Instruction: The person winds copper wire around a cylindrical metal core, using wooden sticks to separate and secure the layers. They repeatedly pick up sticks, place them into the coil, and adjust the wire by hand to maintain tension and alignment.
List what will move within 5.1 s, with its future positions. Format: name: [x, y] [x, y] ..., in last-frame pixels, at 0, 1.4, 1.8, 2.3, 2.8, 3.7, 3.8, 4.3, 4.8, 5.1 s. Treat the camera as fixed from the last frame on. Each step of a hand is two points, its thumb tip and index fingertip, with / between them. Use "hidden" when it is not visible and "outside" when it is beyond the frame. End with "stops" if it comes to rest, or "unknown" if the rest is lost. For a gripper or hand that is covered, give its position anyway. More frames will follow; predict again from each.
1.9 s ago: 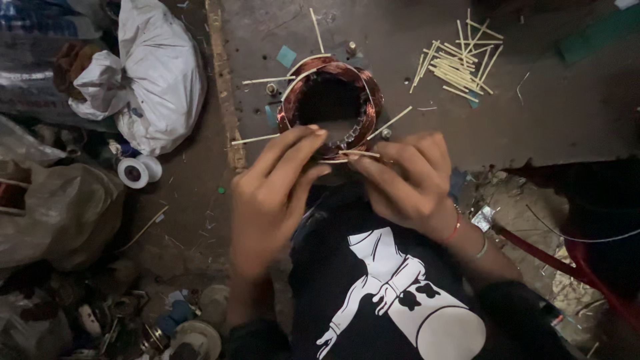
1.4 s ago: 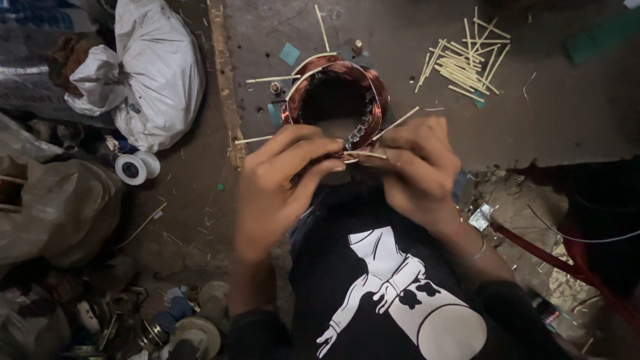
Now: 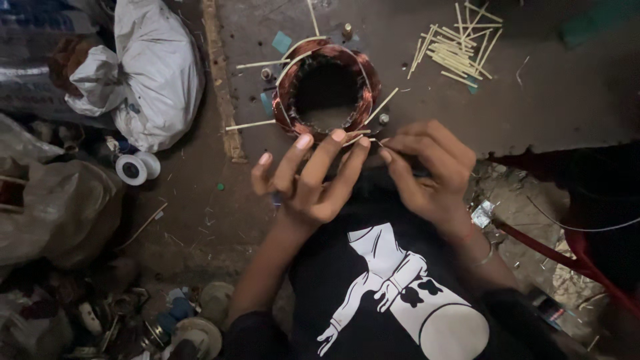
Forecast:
left hand: [362, 147]/[365, 146] [346, 160]/[338, 168] [357, 147]/[361, 155] [377, 137]/[375, 145] [357, 166]/[363, 164] [369, 154]/[364, 153] [366, 158]/[357, 159] [334, 164]/[322, 160] [317, 164]/[310, 145] [340, 142]/[330, 112]
right hand: [386, 147]/[392, 141] [379, 144]/[379, 134] [388, 132]/[387, 130] [427, 117]/[435, 111] [396, 137]/[391, 125] [417, 119]/[421, 110] [416, 120]/[421, 112] [361, 151]/[379, 144] [372, 141]/[389, 129] [363, 122]/[349, 117]

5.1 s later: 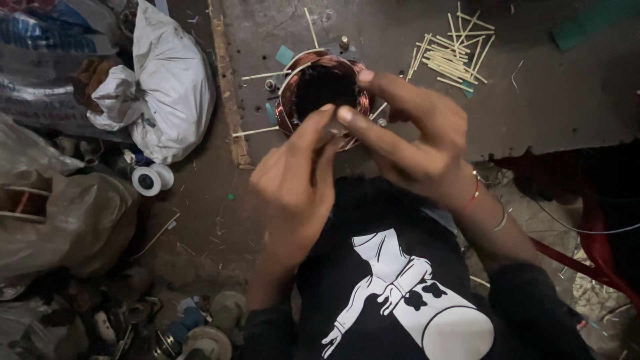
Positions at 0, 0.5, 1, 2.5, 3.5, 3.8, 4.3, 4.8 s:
left hand: [339, 136]/[326, 105] [339, 144]/[321, 111] [317, 138]/[329, 120] [333, 159]/[346, 129] [374, 138]/[371, 123] [375, 114]/[366, 97] [370, 105]/[342, 79] [370, 123]/[353, 111]
right hand: [360, 116]/[344, 109] [384, 107]/[399, 87] [377, 113]/[371, 101] [383, 103]/[362, 99] [410, 105]/[413, 92] [396, 94]/[407, 84] [397, 61]/[397, 58] [422, 85]/[421, 80]

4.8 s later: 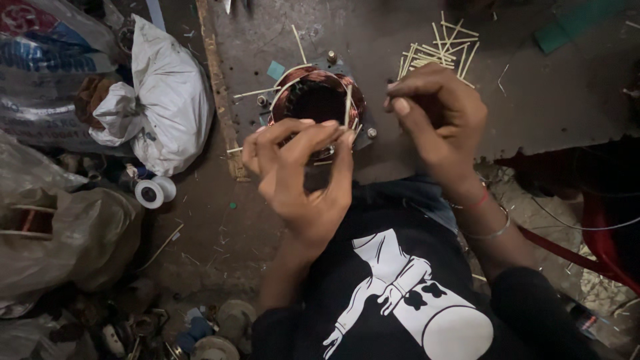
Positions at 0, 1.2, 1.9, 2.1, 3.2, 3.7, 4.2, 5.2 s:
dark copper-wound stator with pale sleeves: [318, 112] [318, 112] [308, 117] [313, 110] outside outside outside outside
left hand: [349, 136]/[330, 127] [309, 162]/[320, 142] [307, 146]/[311, 147] [264, 167]/[276, 158] [198, 159]/[200, 141] [227, 144]/[219, 135] [228, 143]/[226, 132] [240, 139]/[238, 129]
right hand: [400, 97]/[399, 91] [353, 147]/[343, 133] [356, 154]/[336, 143] [362, 143]/[347, 126] [572, 203]/[626, 173] [595, 187]/outside [571, 64]/outside [516, 26]/outside

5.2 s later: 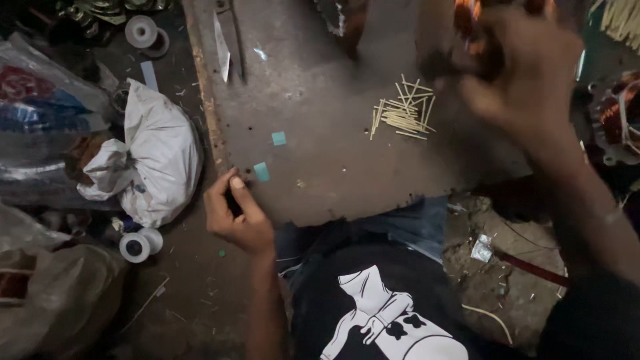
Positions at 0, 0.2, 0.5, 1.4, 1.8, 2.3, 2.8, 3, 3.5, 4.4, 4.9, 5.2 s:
bright orange copper-wound stator: [487, 28] [428, 109] [322, 137] [308, 130] stops
left hand: [235, 178]/[233, 170] [233, 181]/[233, 172] [229, 220]/[231, 209] [333, 206]/[330, 193] [342, 203]/[336, 193] [333, 209]/[330, 199] [333, 176]/[322, 162] [341, 189]/[334, 182] [383, 269]/[380, 264] [316, 186]/[322, 161] [107, 307]/[80, 280] [336, 213]/[312, 190]
right hand: [454, 76]/[474, 37] [434, 164]/[409, 129] [338, 190]/[313, 155] [352, 192]/[353, 181] [357, 198]/[359, 189] [358, 213]/[361, 206] [422, 259]/[424, 255] [421, 281]/[423, 277] [362, 207]/[343, 210] [573, 332]/[578, 328] [420, 180]/[410, 173] [343, 88]/[328, 57]

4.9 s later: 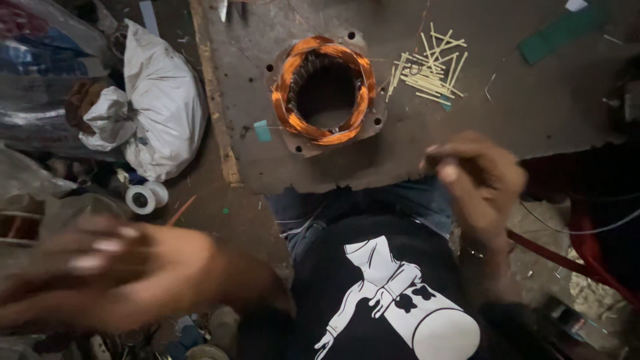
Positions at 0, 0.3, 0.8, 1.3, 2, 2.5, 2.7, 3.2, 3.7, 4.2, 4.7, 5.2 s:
bright orange copper-wound stator: [323, 91] [323, 91] [325, 93] [326, 96] [326, 96] [326, 96] [326, 96] [326, 96] [326, 96] [331, 102] [318, 107] [314, 105]
left hand: [94, 281]/[62, 253] [343, 188]/[319, 162] [291, 157]/[266, 114] [346, 193]/[342, 175] [348, 194]/[342, 186] [370, 178]/[371, 170] [385, 239]/[388, 231] [267, 288]/[263, 285] [157, 221]/[120, 209] [325, 198]/[307, 173] [275, 149]/[252, 113] [370, 164]/[361, 142]
right hand: [444, 161]/[433, 151] [369, 45]/[353, 2] [410, 150]/[398, 102] [374, 205]/[378, 177] [395, 232]/[401, 228] [451, 303]/[454, 299] [432, 225]/[432, 216] [412, 257]/[411, 239] [431, 246]/[416, 237] [401, 99]/[398, 100] [385, 181]/[385, 176] [386, 175]/[386, 168]

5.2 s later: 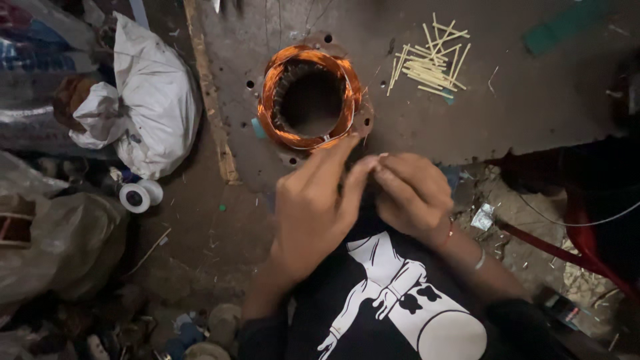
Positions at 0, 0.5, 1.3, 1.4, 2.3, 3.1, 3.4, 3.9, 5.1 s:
bright orange copper-wound stator: [309, 99] [309, 99] [309, 99] [309, 99] [309, 99] [304, 110] [292, 101] [286, 98] [286, 98]
left hand: [366, 164]/[356, 142] [349, 185]/[343, 175] [376, 260]/[375, 254] [396, 280]/[401, 273] [377, 225]/[388, 214] [308, 193]/[273, 171] [263, 168]/[232, 136] [260, 177]/[245, 162] [323, 169]/[335, 148]
right hand: [383, 174]/[383, 167] [362, 173]/[372, 170] [371, 196]/[363, 199] [367, 190]/[352, 195] [431, 311]/[432, 303] [392, 127]/[394, 108] [370, 178]/[375, 161] [310, 189]/[311, 184] [354, 171]/[353, 163]

